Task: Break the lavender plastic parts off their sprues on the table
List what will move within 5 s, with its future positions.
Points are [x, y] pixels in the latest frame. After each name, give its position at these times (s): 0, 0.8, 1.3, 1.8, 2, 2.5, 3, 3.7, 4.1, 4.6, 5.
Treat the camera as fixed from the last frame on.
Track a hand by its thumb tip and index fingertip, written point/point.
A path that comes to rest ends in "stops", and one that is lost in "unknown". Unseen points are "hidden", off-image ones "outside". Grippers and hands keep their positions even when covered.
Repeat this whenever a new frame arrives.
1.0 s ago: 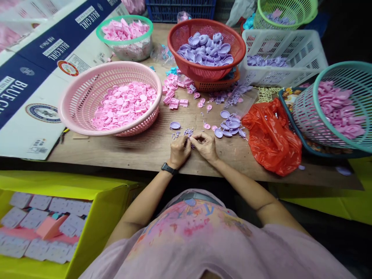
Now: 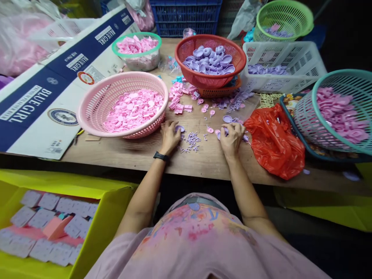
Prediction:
lavender oval plastic piece: [180, 129] [183, 130] [185, 134] [185, 135] [187, 136] [191, 137] [192, 138] [193, 139] [194, 139] [196, 140] [197, 140]
left hand: [180, 130]/[180, 124] [185, 127]/[181, 129] [186, 132]/[184, 134] [187, 132]/[186, 132] [188, 134]/[187, 134] [190, 136]/[190, 136] [192, 137]/[191, 139] [194, 138]/[193, 141] [194, 139]/[194, 142] stops
right hand: [223, 128]/[220, 127] [206, 138]/[205, 139] [206, 136]/[205, 138] [206, 137]/[204, 138] [202, 136]/[201, 137] [197, 139]/[196, 138] [197, 136]/[197, 137] [196, 138]/[197, 139] stops

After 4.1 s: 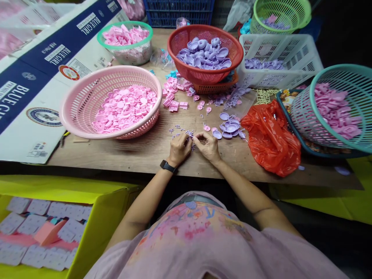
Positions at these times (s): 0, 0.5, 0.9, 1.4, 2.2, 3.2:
lavender oval plastic piece: [189, 139] [191, 139] [193, 139] [195, 139] [216, 133] hidden
left hand: [190, 139]/[190, 142] [192, 140]/[191, 144] [192, 140]/[192, 142] [197, 142]/[196, 138] [168, 132]/[170, 127] [172, 131]/[173, 128]
right hand: [193, 138]/[194, 140] [193, 138]/[194, 141] [193, 137]/[194, 140] [201, 134]/[201, 137] [218, 133]/[215, 134] [217, 131]/[222, 123]

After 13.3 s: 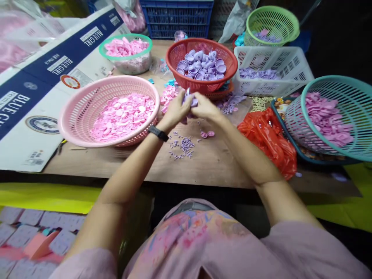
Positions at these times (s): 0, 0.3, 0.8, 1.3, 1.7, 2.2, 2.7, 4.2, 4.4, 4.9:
handful of lavender oval pieces: [190, 100] [186, 127] [185, 132] [179, 131] stops
lavender oval plastic piece: hidden hidden hidden [192, 139] [192, 159] [191, 164] [184, 155] [189, 159] stops
left hand: [194, 95]/[191, 99] [186, 125]/[186, 124] [180, 134]/[181, 125] [194, 144]/[196, 142] [192, 164]/[193, 165] [192, 162]/[192, 162] [187, 152]/[181, 149] [189, 154]/[189, 156] stops

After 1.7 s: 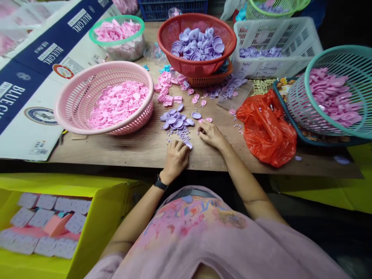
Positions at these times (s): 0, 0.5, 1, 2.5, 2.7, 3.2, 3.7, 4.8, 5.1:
lavender oval plastic piece: [188, 145] [188, 150] [180, 140] [186, 145] [187, 145] [187, 146] [184, 143] [214, 127] [214, 127]
left hand: [188, 150]/[190, 151] [188, 149]/[189, 148] [183, 137]/[178, 136] [185, 140]/[185, 142] [185, 142]/[186, 143] [185, 142]/[186, 144] [184, 142]/[186, 142] [183, 124]/[182, 124] [183, 125]/[182, 124]
right hand: [200, 132]/[197, 133] [194, 132]/[192, 130] [191, 130]/[193, 129] [188, 139]/[184, 139] [189, 140]/[184, 140] [188, 141]/[184, 141] [186, 137]/[189, 142] [192, 135]/[192, 136] [190, 139]/[189, 141]

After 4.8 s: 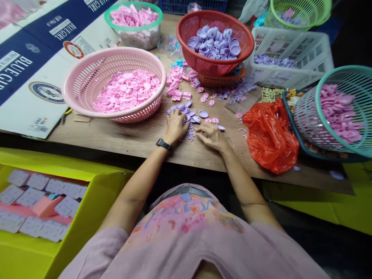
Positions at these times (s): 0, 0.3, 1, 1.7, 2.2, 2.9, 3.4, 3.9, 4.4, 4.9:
lavender oval plastic piece: hidden [186, 120] [180, 126] [188, 135] [190, 138] [189, 138] [188, 137] [210, 129] [216, 126] [216, 126]
left hand: [189, 121]/[188, 121] [189, 121]/[189, 121] [184, 126]/[185, 125] [187, 132]/[187, 132] [189, 134]/[190, 134] [187, 136]/[189, 136] [188, 135]/[190, 135] [182, 124]/[181, 123] [181, 122]/[181, 122] [182, 126]/[182, 127]
right hand: [198, 133]/[197, 134] [195, 136]/[193, 138] [194, 136]/[192, 138] [198, 127]/[196, 128] [193, 132]/[192, 132] [193, 135]/[188, 135] [192, 135]/[188, 133] [213, 126]/[211, 126] [199, 133]/[195, 134] [196, 130]/[195, 131]

